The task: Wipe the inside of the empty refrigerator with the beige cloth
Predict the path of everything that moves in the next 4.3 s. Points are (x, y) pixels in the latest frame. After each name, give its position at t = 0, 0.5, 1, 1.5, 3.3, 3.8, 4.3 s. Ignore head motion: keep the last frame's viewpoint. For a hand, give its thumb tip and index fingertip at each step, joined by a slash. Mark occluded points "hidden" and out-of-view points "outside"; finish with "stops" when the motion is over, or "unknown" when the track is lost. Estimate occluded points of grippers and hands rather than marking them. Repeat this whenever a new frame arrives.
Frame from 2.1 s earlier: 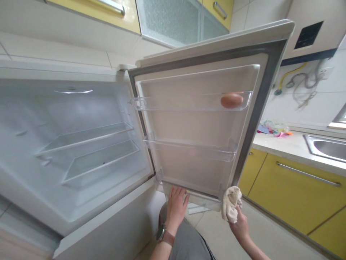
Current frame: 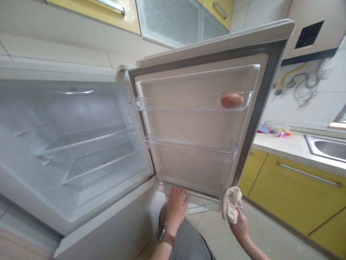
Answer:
beige cloth: (231, 204) (231, 204) (231, 204) (232, 204) (233, 201) (252, 150) (241, 176)
right hand: (229, 214)/(229, 207) (229, 213)/(229, 207) (229, 214)/(229, 207) (229, 214)/(229, 208) (233, 208)/(233, 201) (242, 163)/(246, 155) (227, 190)/(236, 186)

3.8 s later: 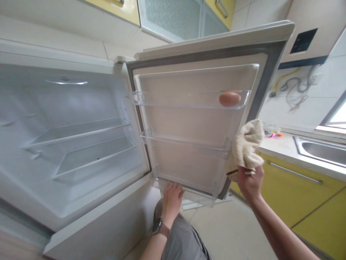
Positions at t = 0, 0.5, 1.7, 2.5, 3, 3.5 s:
beige cloth: (247, 148) (235, 173) (206, 177) (162, 160) (141, 179) (246, 124)
right hand: (237, 160)/(241, 153) (222, 185)/(230, 182) (206, 173)/(207, 167) (166, 153)/(160, 149) (146, 167)/(140, 166) (237, 147)/(228, 135)

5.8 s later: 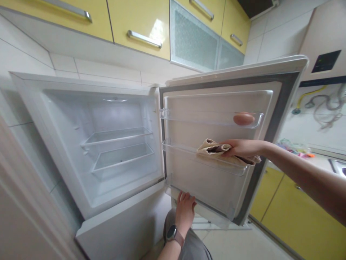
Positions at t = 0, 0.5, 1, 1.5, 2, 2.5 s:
beige cloth: hidden (212, 153) (187, 148) (175, 145) (206, 150) hidden

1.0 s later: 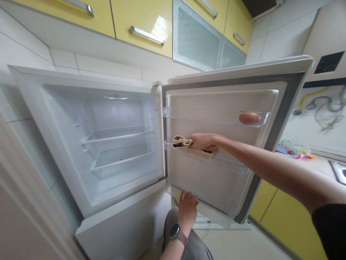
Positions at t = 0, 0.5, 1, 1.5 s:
beige cloth: (189, 147) (177, 144) (209, 149) hidden
right hand: (192, 150)/(188, 149) (178, 146)/(173, 144) (211, 153)/(204, 151) unknown

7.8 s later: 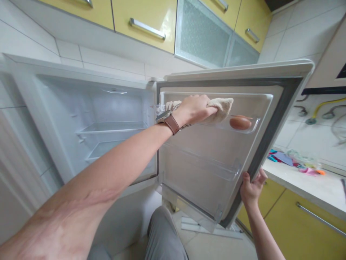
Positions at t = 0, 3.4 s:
beige cloth: (211, 109) (170, 104)
left hand: (214, 109)/(208, 111) (176, 107)/(175, 103)

